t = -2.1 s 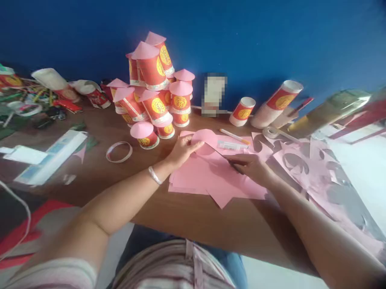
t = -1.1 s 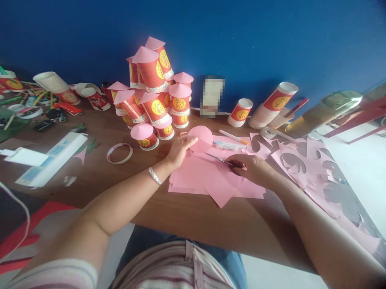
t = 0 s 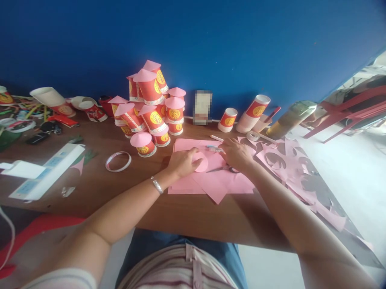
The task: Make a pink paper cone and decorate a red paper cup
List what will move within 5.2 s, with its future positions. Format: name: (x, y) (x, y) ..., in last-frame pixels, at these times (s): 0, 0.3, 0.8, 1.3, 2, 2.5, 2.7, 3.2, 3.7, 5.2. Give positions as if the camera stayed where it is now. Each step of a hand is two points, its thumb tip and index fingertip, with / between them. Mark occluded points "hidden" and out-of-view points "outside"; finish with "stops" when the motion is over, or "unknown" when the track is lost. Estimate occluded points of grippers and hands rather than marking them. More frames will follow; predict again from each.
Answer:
clear glue tube: (213, 149) (215, 149) (210, 154) (218, 147) (225, 148) (214, 149) (213, 150) (212, 152) (212, 150) (220, 148)
left hand: (200, 159)/(197, 152) (196, 153)/(194, 152) (205, 159)/(206, 153) (198, 152)/(201, 146) (205, 149)/(207, 139) (208, 154)/(209, 150) (209, 155)/(209, 151) (207, 155)/(207, 151) (207, 154)/(206, 152) (208, 154)/(207, 147)
right hand: (221, 152)/(219, 151) (223, 150)/(221, 151) (210, 155)/(209, 155) (224, 142)/(221, 147) (224, 144)/(221, 145) (217, 148)/(215, 151) (218, 145)/(220, 157) (216, 149)/(216, 157) (217, 149)/(214, 154) (221, 145)/(220, 147)

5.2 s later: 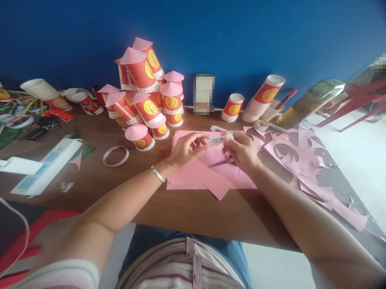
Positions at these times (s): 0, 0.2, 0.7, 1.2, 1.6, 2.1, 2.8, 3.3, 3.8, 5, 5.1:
clear glue tube: (218, 140) (217, 145) (212, 146) (211, 146) (213, 146) (224, 141) (212, 146) (225, 140) (216, 137) (210, 146) (210, 145)
left hand: (209, 147)/(208, 139) (198, 140)/(197, 140) (198, 150)/(196, 151) (201, 151)/(196, 152) (199, 150)/(196, 152) (199, 150)/(196, 151) (199, 150)/(196, 152) (199, 150)/(195, 151) (205, 146)/(201, 136) (204, 145)/(197, 151) (205, 145)/(199, 150)
right hand: (223, 136)/(223, 139) (216, 142)/(217, 146) (207, 146)/(209, 152) (208, 148)/(210, 152) (211, 149)/(212, 151) (219, 142)/(222, 144) (211, 148)/(212, 151) (222, 138)/(225, 141) (225, 135)/(221, 139) (213, 149)/(213, 144) (213, 150)/(214, 144)

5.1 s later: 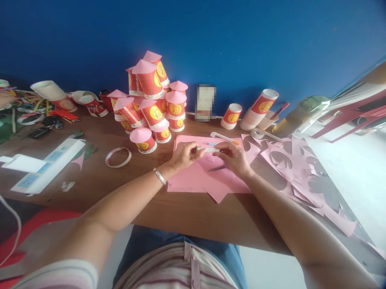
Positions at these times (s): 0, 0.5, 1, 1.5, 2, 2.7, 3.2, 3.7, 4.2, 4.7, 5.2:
pink paper circle cone: (203, 157) (203, 157) (203, 157) (203, 157) (203, 157) (203, 157) (205, 154) (209, 152) (209, 150) (207, 153) (208, 153)
clear glue tube: (211, 150) (240, 141) (237, 142) (232, 142) (222, 143) (220, 147) (221, 146) (222, 140) stops
left hand: (207, 150)/(200, 154) (206, 139)/(208, 135) (211, 134)/(211, 133) (209, 143)/(205, 141) (209, 147)/(207, 146) (209, 150)/(207, 144) (199, 161)/(201, 152) (200, 160)/(200, 152) (207, 143)/(202, 141) (206, 148)/(202, 151) (209, 151)/(202, 152)
right hand: (214, 154)/(215, 149) (247, 131)/(247, 136) (236, 135)/(237, 139) (236, 137)/(233, 139) (228, 141)/(226, 141) (223, 143)/(222, 143) (228, 145)/(224, 144) (223, 147)/(219, 146) (214, 149)/(217, 152) (212, 150)/(217, 154) (209, 151)/(217, 155)

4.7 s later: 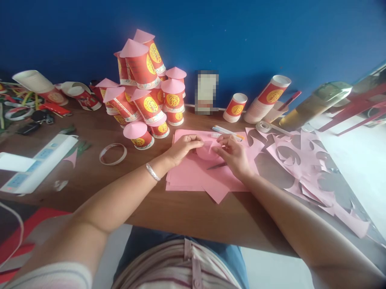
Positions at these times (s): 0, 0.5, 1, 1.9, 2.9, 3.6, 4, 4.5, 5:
left hand: (206, 144)/(202, 147) (209, 148)/(202, 149) (211, 148)/(204, 147) (214, 152)/(209, 143) (210, 152)/(206, 142) (209, 146)/(204, 141) (212, 149)/(207, 143) (207, 147)/(203, 140) (206, 145)/(202, 140)
right hand: (213, 146)/(218, 150) (210, 147)/(218, 151) (211, 149)/(212, 139) (212, 145)/(218, 152) unknown

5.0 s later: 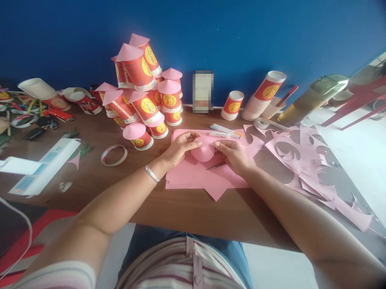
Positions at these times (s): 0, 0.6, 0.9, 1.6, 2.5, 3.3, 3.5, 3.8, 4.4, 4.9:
pink paper circle cone: (204, 150) (204, 147) (204, 148) (195, 139) (191, 134) (189, 132) (189, 131) (190, 133) stops
black-handled scissors: (223, 163) (223, 163) (223, 163) (223, 163) (228, 161) (207, 143) (201, 143) (201, 144) stops
left hand: (202, 143)/(199, 138) (203, 144)/(200, 146) (205, 148)/(202, 149) (194, 135)/(192, 136) (188, 129)/(188, 129) (185, 127)/(186, 127) (185, 127)/(186, 126) (186, 127)/(188, 128) (188, 129)/(190, 129) (188, 129)/(190, 129)
right hand: (213, 142)/(213, 152) (213, 141)/(214, 151) (209, 147)/(210, 147) (219, 139)/(223, 145) (243, 159)/(234, 159) (208, 148)/(208, 143) (203, 149)/(201, 144) (203, 150)/(199, 147) stops

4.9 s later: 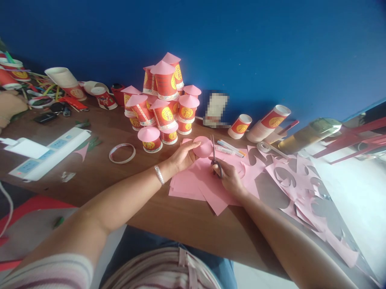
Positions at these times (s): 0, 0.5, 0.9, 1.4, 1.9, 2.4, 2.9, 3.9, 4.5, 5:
pink paper circle cone: (203, 147) (202, 147) (201, 147) (201, 146) (201, 147) (200, 146) (201, 146) (207, 145) (210, 157) (210, 159)
black-handled scissors: (215, 161) (215, 162) (214, 161) (214, 162) (214, 162) (214, 162) (222, 158) (216, 176) stops
left hand: (202, 141)/(203, 142) (201, 141)/(202, 142) (200, 141)/(200, 142) (199, 141)/(198, 141) (199, 142)/(196, 141) (199, 141)/(196, 141) (199, 140)/(198, 140) (202, 141)/(202, 140) (210, 154)/(209, 147) (209, 152)/(207, 146)
right hand: (213, 164)/(207, 160) (213, 164)/(207, 161) (212, 165)/(207, 163) (213, 165)/(207, 165) (213, 165)/(206, 165) (213, 164)/(207, 165) (221, 158)/(214, 162) (225, 174)/(218, 170) unknown

